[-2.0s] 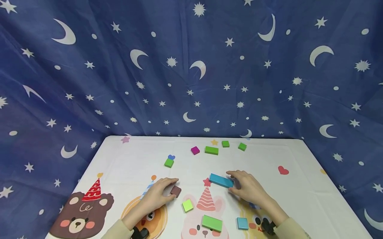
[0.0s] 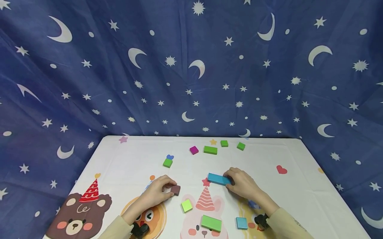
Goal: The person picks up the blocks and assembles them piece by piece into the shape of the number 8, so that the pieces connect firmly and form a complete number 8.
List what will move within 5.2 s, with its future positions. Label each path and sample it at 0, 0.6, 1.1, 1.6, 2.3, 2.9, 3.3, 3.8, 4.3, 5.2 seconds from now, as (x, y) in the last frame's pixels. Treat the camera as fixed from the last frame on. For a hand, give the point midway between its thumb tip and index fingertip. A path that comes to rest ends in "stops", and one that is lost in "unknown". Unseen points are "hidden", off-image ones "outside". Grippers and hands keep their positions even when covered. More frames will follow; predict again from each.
long blue block: (220, 179) (215, 177) (211, 174) (209, 173) stops
brown square block: (175, 190) (182, 186) (187, 182) (192, 181) stops
left hand: (175, 189) (181, 185) (186, 182) (191, 180) stops
right hand: (224, 181) (220, 177) (215, 174) (212, 173) (211, 173) (211, 173) (215, 171) (227, 175) (237, 187) (243, 193)

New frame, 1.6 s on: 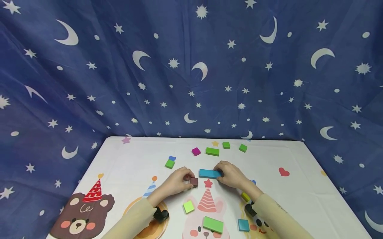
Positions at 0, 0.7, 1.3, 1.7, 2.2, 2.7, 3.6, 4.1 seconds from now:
right hand: (214, 174) (213, 174) (213, 175) (217, 173) (229, 177) (239, 188) (245, 194) (244, 195)

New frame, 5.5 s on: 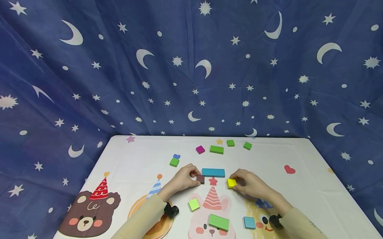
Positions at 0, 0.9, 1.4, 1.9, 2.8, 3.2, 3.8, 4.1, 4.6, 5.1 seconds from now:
left hand: (200, 180) (200, 180) (200, 179) (198, 178) (191, 185) (190, 190) (193, 199) (194, 202) (194, 205) (194, 205)

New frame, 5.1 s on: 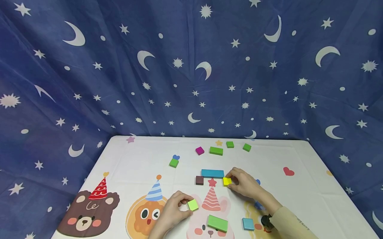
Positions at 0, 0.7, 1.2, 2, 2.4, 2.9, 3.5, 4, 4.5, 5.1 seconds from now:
lime green square block: (193, 205) (195, 202) (198, 196) (202, 190) stops
left hand: (193, 206) (194, 203) (197, 197) (200, 191) stops
right hand: (226, 182) (226, 182) (226, 182) (226, 182) (226, 182) (226, 182) (226, 182) (229, 181) (240, 190) (242, 205)

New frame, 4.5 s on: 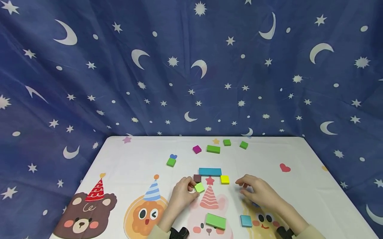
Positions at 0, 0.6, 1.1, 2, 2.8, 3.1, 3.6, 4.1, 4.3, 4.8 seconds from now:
blue square block: (246, 220) (246, 220) (246, 220) (246, 220) (242, 216) (239, 213) (233, 206) (229, 197) (228, 195) (228, 191)
right hand: (237, 188) (240, 202) (242, 213) (244, 222) (239, 217) (235, 215) (230, 207) (227, 198) (226, 196) (225, 191)

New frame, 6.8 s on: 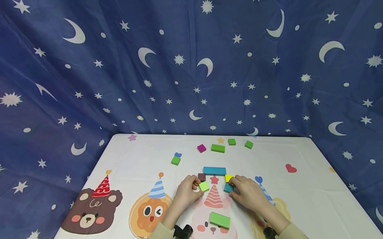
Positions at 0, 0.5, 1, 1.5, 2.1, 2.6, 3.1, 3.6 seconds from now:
long green block: (220, 220) (220, 220) (220, 220) (220, 220) (220, 219) (220, 220) (219, 212) (217, 199)
left hand: (201, 188) (201, 189) (208, 203) (216, 215) (218, 220) (219, 221) (217, 213) (215, 199)

